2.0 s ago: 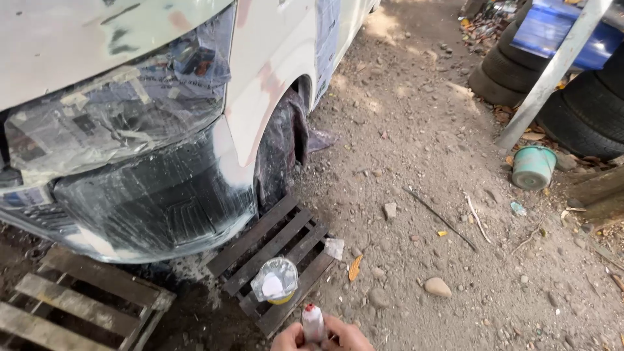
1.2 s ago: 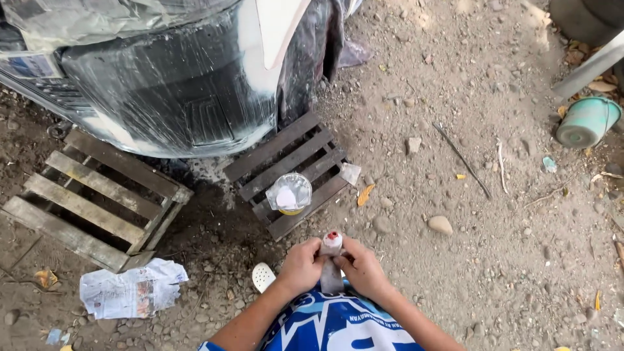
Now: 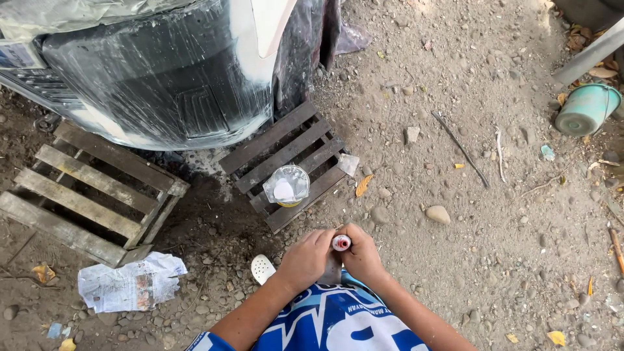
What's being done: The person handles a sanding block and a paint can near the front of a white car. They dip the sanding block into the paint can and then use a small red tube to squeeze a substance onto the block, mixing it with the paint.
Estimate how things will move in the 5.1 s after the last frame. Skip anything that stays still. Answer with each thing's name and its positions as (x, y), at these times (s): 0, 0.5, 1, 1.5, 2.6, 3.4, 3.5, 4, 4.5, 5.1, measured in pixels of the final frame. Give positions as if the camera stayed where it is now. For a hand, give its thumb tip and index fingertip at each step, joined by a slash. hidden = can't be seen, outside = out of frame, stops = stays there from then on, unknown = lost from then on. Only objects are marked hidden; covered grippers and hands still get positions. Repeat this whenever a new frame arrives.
white tube with red nozzle: (335, 257) (338, 258) (343, 260) (344, 259) (348, 225) (333, 220) (334, 221) (328, 212) (331, 210) (334, 208)
metal spreader with pale putty: (280, 189) (280, 189) (280, 189) (280, 189) (280, 189) (281, 184) (279, 183) (273, 177) stops
left hand: (328, 245)/(330, 226) (332, 243)/(325, 241) (336, 250)/(334, 241) (338, 251)/(333, 244) (296, 284)/(295, 291) (279, 211)/(284, 214) (278, 210)/(283, 213) (277, 208)/(283, 205) (280, 201)/(291, 201) (286, 199)/(294, 198)
right hand: (339, 242)/(339, 238) (342, 241)/(342, 215) (349, 245)/(341, 231) (346, 251)/(344, 229) (344, 206)/(339, 196) (324, 206)/(317, 200) (324, 207)/(318, 201) (318, 197)/(311, 191) (318, 193)/(311, 188) (321, 192)/(313, 187)

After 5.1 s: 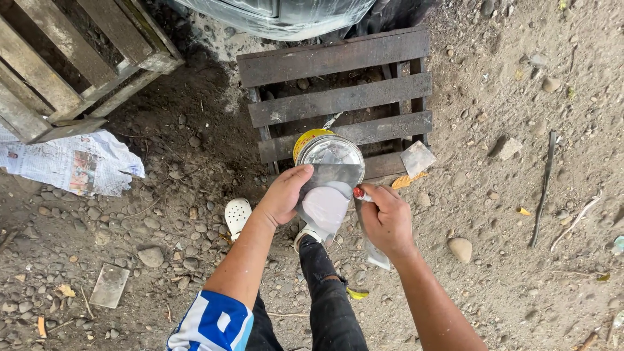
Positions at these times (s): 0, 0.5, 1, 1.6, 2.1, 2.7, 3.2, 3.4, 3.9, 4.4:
white tube with red nozzle: (370, 231) (375, 228) (373, 193) (337, 149) (353, 157) stops
metal spreader with pale putty: (328, 198) (326, 198) (320, 191) (355, 180) (394, 183) hidden hidden hidden hidden hidden
bare dark metal spreader: (342, 180) (342, 180) (342, 180) (342, 180) (343, 181) (369, 233) outside outside hidden hidden
left hand: (309, 167)/(320, 169) (313, 166)/(323, 171) (300, 162)/(314, 167) (288, 167)/(303, 171) (292, 168)/(306, 172) (293, 179)/(319, 185) (257, 260)/(300, 265) (201, 263)/(265, 272) (109, 297)/(182, 287) outside
right hand: (368, 202)/(361, 188) (370, 198)/(363, 186) (376, 178)/(368, 167) (337, 150)/(333, 128) (344, 189)/(353, 189) (371, 261)/(373, 223) outside outside unknown

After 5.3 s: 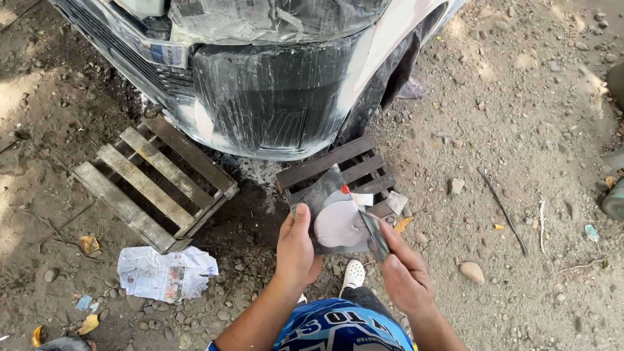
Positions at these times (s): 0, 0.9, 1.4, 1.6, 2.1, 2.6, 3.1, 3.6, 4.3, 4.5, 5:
metal spreader with pale putty: (333, 216) (335, 227) (334, 229) (333, 228) (337, 228) (326, 228) (321, 232) (333, 249) (342, 238) (331, 235) (230, 252)
bare dark metal spreader: (374, 235) (395, 202) (397, 203) (400, 201) (395, 200) (408, 200) (385, 211) (373, 220) (382, 223) (378, 217) (266, 211)
left hand: (301, 207)/(320, 203) (312, 223)/(327, 223) (311, 224)/(325, 223) (310, 224)/(324, 223) (313, 224)/(328, 228) (300, 223)/(317, 225) (291, 218)/(305, 216) (307, 236)/(315, 236) (312, 229)/(325, 224) (301, 229)/(316, 222) (194, 257)/(218, 241)
right hand: (396, 258)/(387, 223) (381, 238)/(377, 217) (381, 242)/(378, 221) (389, 238)/(384, 218) (382, 237)/(376, 218) (398, 233)/(393, 216) (384, 220)/(381, 210) (359, 230)/(362, 220) (376, 235)/(380, 221) (375, 226)/(375, 213) (286, 200)/(271, 190)

